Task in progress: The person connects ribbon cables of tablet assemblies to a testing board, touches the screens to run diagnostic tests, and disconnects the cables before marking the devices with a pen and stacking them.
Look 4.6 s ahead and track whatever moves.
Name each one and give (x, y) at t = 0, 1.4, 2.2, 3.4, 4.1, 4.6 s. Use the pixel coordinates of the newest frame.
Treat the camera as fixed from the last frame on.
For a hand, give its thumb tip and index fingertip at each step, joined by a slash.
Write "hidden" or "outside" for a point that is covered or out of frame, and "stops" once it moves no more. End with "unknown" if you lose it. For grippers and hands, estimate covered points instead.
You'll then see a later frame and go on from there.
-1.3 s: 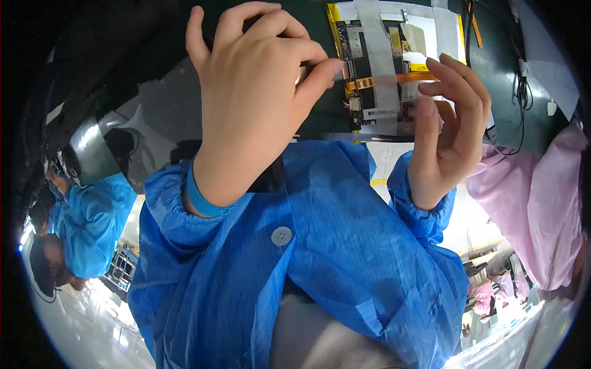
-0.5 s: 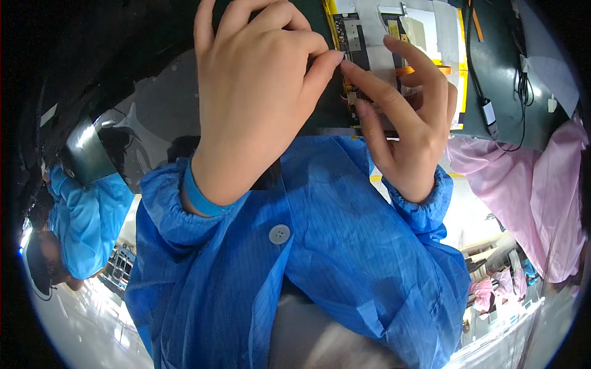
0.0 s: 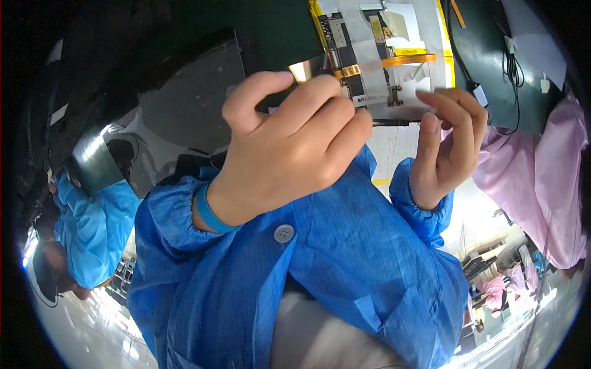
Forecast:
black tablet assembly: (180, 115) (180, 115) (180, 115) (174, 122) (182, 126) (173, 130)
left hand: (346, 139)/(359, 112) (337, 66)/(338, 57) (335, 66)/(329, 73) (277, 167)/(281, 149) (142, 177)/(138, 168) (221, 172)/(203, 153)
right hand: (434, 113)/(429, 91) (391, 80)/(394, 71) (378, 92)/(365, 70) (409, 48)/(388, 16) (422, 32)/(412, 8) (448, 43)/(445, 11)

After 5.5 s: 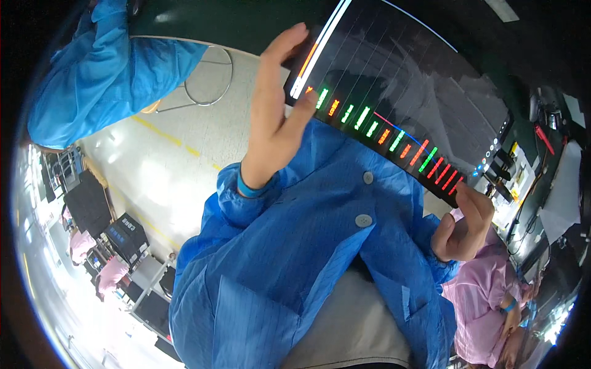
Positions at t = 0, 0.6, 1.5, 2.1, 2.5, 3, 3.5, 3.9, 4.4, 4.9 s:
black tablet assembly: (406, 100) (409, 97) (413, 94) (416, 87) (411, 88) (411, 90) (411, 90) (409, 90) (408, 81) (417, 97)
clear protective film: (406, 100) (413, 96) (411, 105) (369, 154) (375, 148) (427, 208) (451, 152) (459, 149) (472, 150) (442, 153)
left hand: (311, 96)/(305, 35) outside outside (316, 26)/outside (291, 9)/outside (207, 9)/(272, 4) (372, 209)/(432, 160) (331, 41)/outside (313, 37)/outside (279, 31)/outside
right hand: (449, 211)/(465, 191) (452, 197)/(467, 182) (447, 189)/(457, 194) (396, 254)/(393, 250) (400, 260)/(388, 248) (445, 277)/(450, 265) (491, 191)/(487, 193) (507, 168)/(504, 164) (522, 171)/(516, 172) (479, 143)/(489, 149)

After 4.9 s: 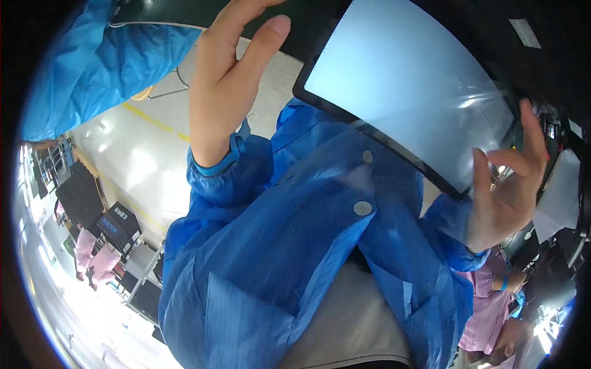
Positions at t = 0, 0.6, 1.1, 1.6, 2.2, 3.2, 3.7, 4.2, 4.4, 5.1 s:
black tablet assembly: (411, 92) (411, 92) (411, 92) (411, 92) (411, 92) (411, 92) (428, 102) (444, 102) (448, 107) (421, 98)
clear protective film: (443, 152) (420, 105) (488, 113) (489, 116) (434, 86) (420, 106) (414, 94) stops
left hand: (290, 22)/outside (412, 60)/(445, 27) (336, 10)/outside (268, 24)/outside (432, 21)/(447, 17) (369, 74)/outside (409, 154)/(449, 89) (438, 171)/(468, 174) (478, 107)/(510, 93) (424, 19)/(448, 9)
right hand: (481, 148)/(491, 156) (481, 115)/(529, 85) (486, 141)/(531, 134) (480, 147)/(510, 125) (383, 156)/(408, 101) (534, 299)/(551, 177) (438, 190)/(467, 181) (461, 190)/(472, 176) (468, 187)/(479, 170) (500, 222)/(509, 212)

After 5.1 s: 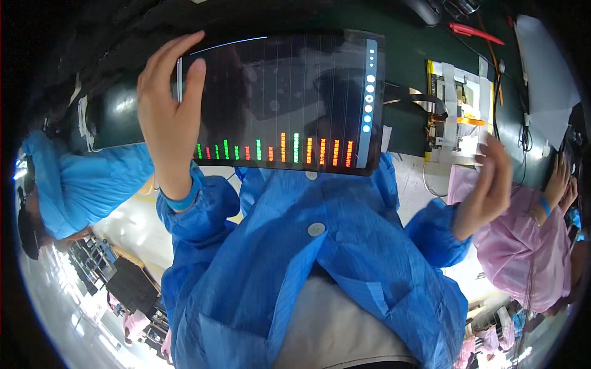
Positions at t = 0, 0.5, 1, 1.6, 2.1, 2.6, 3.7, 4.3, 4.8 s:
black cable with silver USB plug: (509, 154) (512, 153) (500, 151) (516, 170) (533, 185) hidden (391, 116) (386, 139) (398, 132)
black computer mouse: (422, 11) (422, 11) (422, 11) (422, 11) (422, 11) (422, 11) (422, 11) (422, 11) outside
left hand: (204, 61)/(214, 32) (318, 134)/(341, 112) (307, 136)/(330, 105) (257, 145)/(272, 120) (196, 165)/(201, 143) (226, 173)/(231, 154) (176, 100)/(170, 71) (194, 120)/(179, 71) (179, 99)/(170, 68)
right hand: (484, 157)/(488, 138) (512, 145)/(519, 139) (506, 141)/(509, 136) (523, 155)/(522, 137) (570, 169)/(574, 153) (498, 140)/(490, 110) (402, 130)/(406, 119) (399, 151)/(398, 143) (420, 17)/outside

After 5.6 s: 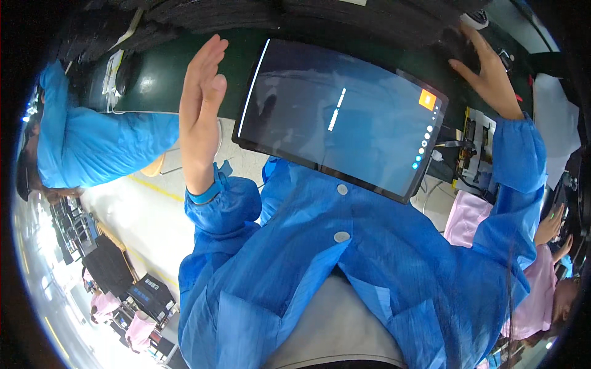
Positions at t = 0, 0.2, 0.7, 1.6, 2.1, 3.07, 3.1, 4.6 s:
black tablet assembly: (344, 115) (344, 115) (344, 115) (358, 120) (372, 123) (330, 118) (330, 118) (325, 109)
black cable with silver USB plug: (438, 156) (438, 156) (438, 156) (423, 155) (428, 168) (415, 162) (415, 163) (441, 149)
black computer mouse: (459, 46) (457, 48) (471, 68) (471, 68) (471, 68) (471, 68) (471, 68) (459, 38)
left hand: (222, 76)/(215, 39) (224, 73)/(216, 36) (401, 129)/(420, 75) (407, 134)/(433, 82) (400, 111)/(403, 52) (258, 87)/(245, 47) (261, 90)/(245, 46) (202, 120)/(198, 81)
right hand: (459, 55)/(461, 23) (454, 55)/(453, 22) (464, 154)/(473, 146) (429, 168)/(438, 160) (434, 181)/(430, 191) (431, 173)/(434, 167) (432, 174)/(435, 169) (452, 41)/(461, 19)

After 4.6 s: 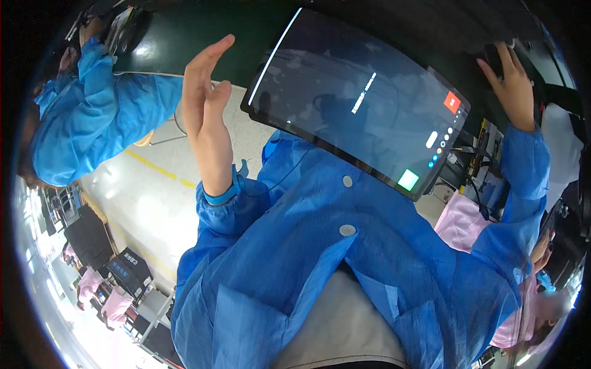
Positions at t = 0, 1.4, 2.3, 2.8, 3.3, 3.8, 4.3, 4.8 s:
black tablet assembly: (362, 100) (366, 108) (364, 110) (364, 110) (364, 110) (353, 107) (350, 108) (353, 112)
black cable with silver USB plug: (452, 159) (425, 160) (480, 177) hidden hidden hidden hidden hidden
black computer mouse: (494, 60) hidden hidden (494, 92) hidden hidden hidden hidden
white USB charging cable: hidden hidden hidden hidden (480, 250) (445, 172) (442, 168) (437, 170)
left hand: (219, 86)/(220, 42) (442, 150)/(462, 90) (460, 145)/(481, 73) (308, 149)/(343, 139) (250, 97)/(265, 65) (269, 33)/(265, 7) (273, 43)/(264, 8) (287, 65)/(276, 12)
right hand: (484, 60)/(497, 42) (451, 173)/(460, 170) (474, 199)/(487, 196) (438, 223)/(428, 208) (507, 266)/(502, 265) (446, 184)/(455, 177) (444, 180)/(455, 176) (436, 184)/(450, 176)

